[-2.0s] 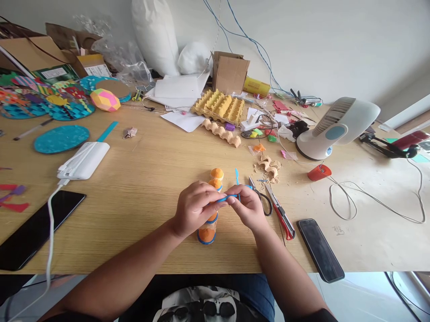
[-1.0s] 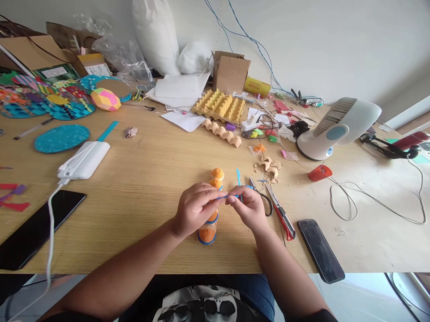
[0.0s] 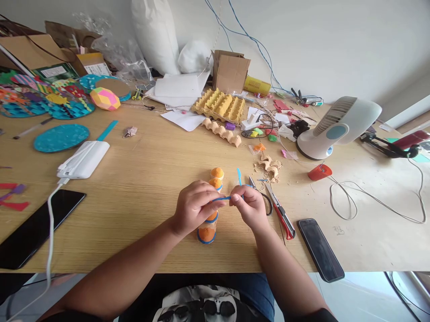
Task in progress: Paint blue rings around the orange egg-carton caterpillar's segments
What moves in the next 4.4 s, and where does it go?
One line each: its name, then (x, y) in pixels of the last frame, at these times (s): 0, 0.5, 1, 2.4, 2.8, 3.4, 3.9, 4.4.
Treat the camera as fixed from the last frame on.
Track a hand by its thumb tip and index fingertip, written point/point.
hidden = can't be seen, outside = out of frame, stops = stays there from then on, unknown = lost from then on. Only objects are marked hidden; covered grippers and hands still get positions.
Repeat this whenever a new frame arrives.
thin blue clay strip: (224, 199) (226, 194) (223, 195) (220, 194) (223, 185) (221, 181) (220, 178) (217, 174)
light blue sculpting tool: (240, 178) (239, 177) (242, 178) (240, 176) (243, 175) (240, 173) (240, 169) (235, 164)
left hand: (226, 202)/(226, 199) (222, 198)/(224, 198) (224, 196)/(228, 192) (224, 195)/(225, 194) (217, 186)/(217, 181) (215, 178)/(213, 174) (214, 174)/(212, 172) (212, 172)/(212, 171)
right hand: (231, 194)/(233, 204) (231, 197)/(228, 198) (227, 197)/(229, 197) (228, 196)/(226, 196) (230, 188)/(230, 190) (229, 183)/(228, 180) (227, 178)/(226, 177) (223, 174)/(220, 175)

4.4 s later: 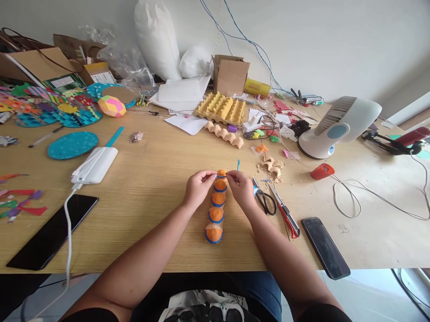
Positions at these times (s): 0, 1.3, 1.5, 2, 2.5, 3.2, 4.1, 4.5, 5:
left hand: (217, 174)/(217, 173) (216, 172)/(215, 172) (222, 179)/(217, 171) (220, 179)/(217, 176) (220, 180)/(218, 177) (224, 184)/(223, 179) (226, 186)/(225, 179) (225, 183)/(224, 181) (223, 182)/(224, 181)
right hand: (227, 176)/(224, 177) (230, 176)/(229, 176) (231, 176)/(230, 176) (220, 188)/(222, 178) (221, 185)/(221, 182) (225, 183)/(225, 185) (229, 180)/(229, 184) (227, 181)/(227, 186) (225, 183)/(227, 183)

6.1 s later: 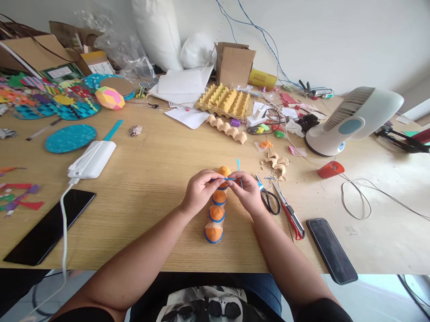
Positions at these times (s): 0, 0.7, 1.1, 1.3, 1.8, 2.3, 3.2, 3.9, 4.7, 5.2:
left hand: (222, 178)/(224, 179) (225, 181)/(225, 175) (223, 180)/(226, 178) (222, 181)/(227, 177) (222, 181)/(225, 180) (222, 180)/(224, 179) (222, 179)/(223, 179) (220, 179)/(219, 186) (219, 175)/(220, 170) (218, 174)/(218, 170)

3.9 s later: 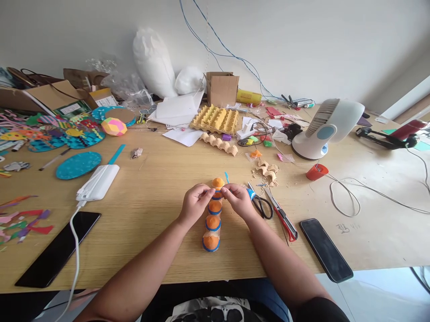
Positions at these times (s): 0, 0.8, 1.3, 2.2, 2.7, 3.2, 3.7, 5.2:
left hand: (213, 189)/(213, 196) (213, 186)/(213, 182) (212, 185)/(212, 181) (213, 185)/(213, 183) (213, 184)/(213, 184) (212, 185)/(213, 184) stops
right hand: (221, 188)/(219, 195) (221, 188)/(220, 182) (222, 186)/(223, 185) stops

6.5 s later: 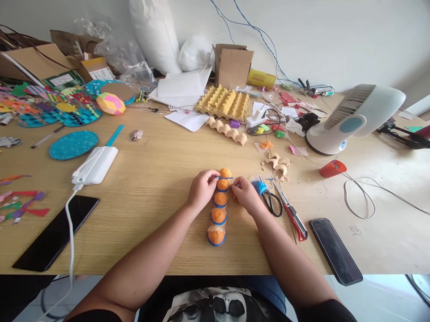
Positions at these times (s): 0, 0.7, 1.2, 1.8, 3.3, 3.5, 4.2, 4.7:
orange egg-carton caterpillar: (220, 202) (225, 200) (226, 200) (226, 202) (225, 202) (223, 203) (219, 211) (219, 211)
left hand: (215, 178)/(219, 176) (216, 174)/(217, 169) (218, 174)/(213, 165) (218, 173)/(212, 165) (218, 174)/(220, 172) (218, 174)/(220, 173) (222, 176)/(227, 177) (222, 179)/(224, 177)
right hand: (232, 187)/(234, 186) (233, 181)/(240, 181) (233, 180)/(241, 180) (231, 181)/(239, 181) (231, 181)/(239, 182) (231, 180)/(238, 181) (232, 178)/(231, 178) (233, 176)/(232, 180)

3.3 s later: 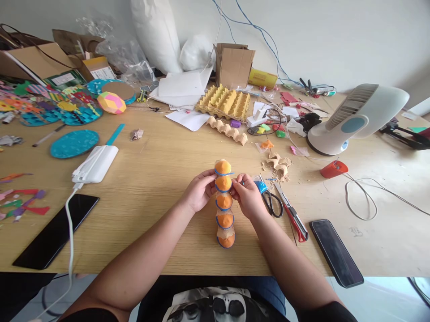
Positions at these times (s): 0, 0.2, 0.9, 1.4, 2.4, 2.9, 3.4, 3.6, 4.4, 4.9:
orange egg-carton caterpillar: (224, 202) (222, 203) (218, 211) (219, 211) (221, 213) stops
thin blue clay strip: (224, 175) (222, 175) (225, 178) (225, 179) stops
left hand: (218, 174)/(220, 172) (218, 173)/(220, 173) (222, 176)/(227, 177) (222, 179)/(224, 177) (222, 180)/(228, 177) (223, 181)/(227, 178) (225, 182)/(230, 181) (225, 183)/(230, 182) (223, 181)/(227, 178) (223, 182)/(227, 178)
right hand: (231, 181)/(239, 182) (231, 180)/(238, 181) (232, 178)/(231, 178) (233, 176)/(232, 180) (235, 178)/(232, 180) stops

